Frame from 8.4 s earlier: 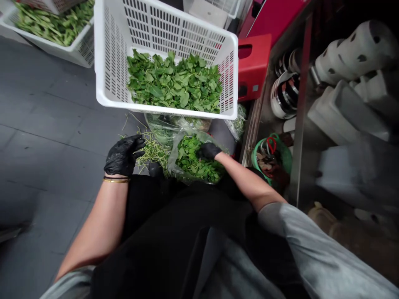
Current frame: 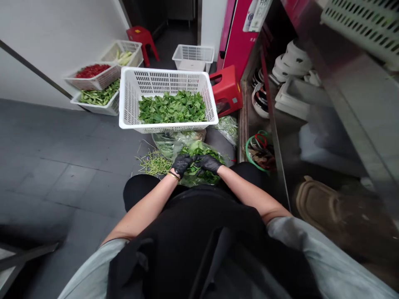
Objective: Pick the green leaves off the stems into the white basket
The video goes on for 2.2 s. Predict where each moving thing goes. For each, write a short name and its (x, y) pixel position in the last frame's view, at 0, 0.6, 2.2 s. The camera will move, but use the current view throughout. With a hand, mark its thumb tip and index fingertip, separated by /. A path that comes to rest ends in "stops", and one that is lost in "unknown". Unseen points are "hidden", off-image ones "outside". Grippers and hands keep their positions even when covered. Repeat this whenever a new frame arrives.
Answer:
leafy green sprig: (195, 159) (193, 159) (194, 168)
left hand: (197, 157)/(193, 157) (191, 155)/(192, 158) (192, 170)/(189, 169)
right hand: (192, 163)/(192, 161) (207, 142)/(202, 145) (205, 155)/(210, 161)

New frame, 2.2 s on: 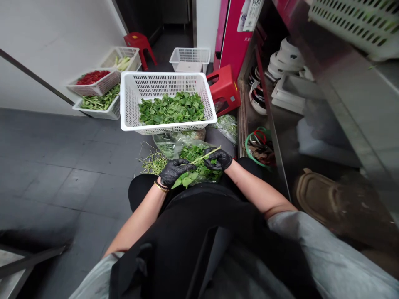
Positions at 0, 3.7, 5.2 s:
left hand: (193, 166)/(190, 166) (146, 149)/(152, 145) (197, 161)/(197, 160)
right hand: (204, 152)/(210, 158) (199, 160)/(200, 158) (195, 153)/(196, 151)

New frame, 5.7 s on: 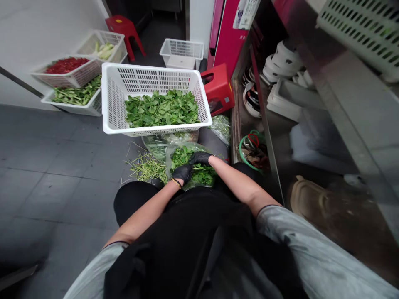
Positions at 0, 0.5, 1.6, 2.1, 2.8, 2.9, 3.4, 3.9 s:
bunch of leafy green sprigs: (194, 168) (167, 181) (171, 184) (173, 184) (172, 187) (172, 188) (177, 181) (180, 177)
left hand: (194, 172)/(195, 169) (177, 166)/(172, 170) (177, 174)/(174, 180) (180, 175)/(179, 179) (180, 176)/(180, 179) (179, 176)/(180, 180) (176, 169)/(178, 165) (182, 184)/(179, 182)
right hand: (188, 153)/(189, 156) (198, 161)/(198, 161) (185, 164)/(180, 158) (177, 178)/(174, 173) (178, 177)/(176, 170) (181, 174)/(182, 170) (174, 185)/(170, 177) (176, 172)/(174, 170)

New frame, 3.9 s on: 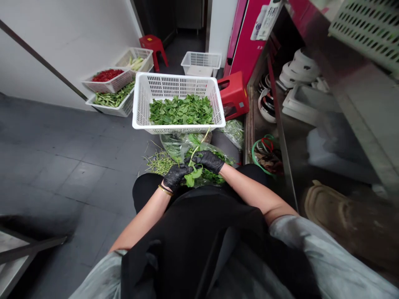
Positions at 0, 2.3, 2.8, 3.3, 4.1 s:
bunch of leafy green sprigs: (193, 165) (187, 168) (154, 154) (155, 151) (180, 161)
left hand: (194, 171)/(192, 170) (187, 170)/(190, 169) (170, 148)/(175, 152) (162, 149)/(168, 150) (180, 147)/(191, 145)
right hand: (190, 160)/(188, 160) (188, 172)/(185, 174) unknown

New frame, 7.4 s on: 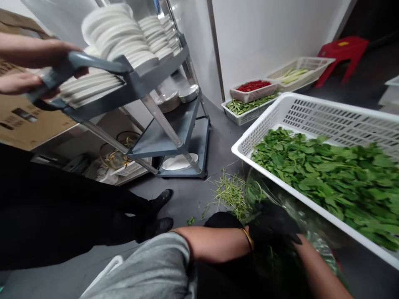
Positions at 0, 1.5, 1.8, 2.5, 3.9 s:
long-stemmed leafy green sprig: hidden (235, 222) (255, 246) (258, 251) (252, 248)

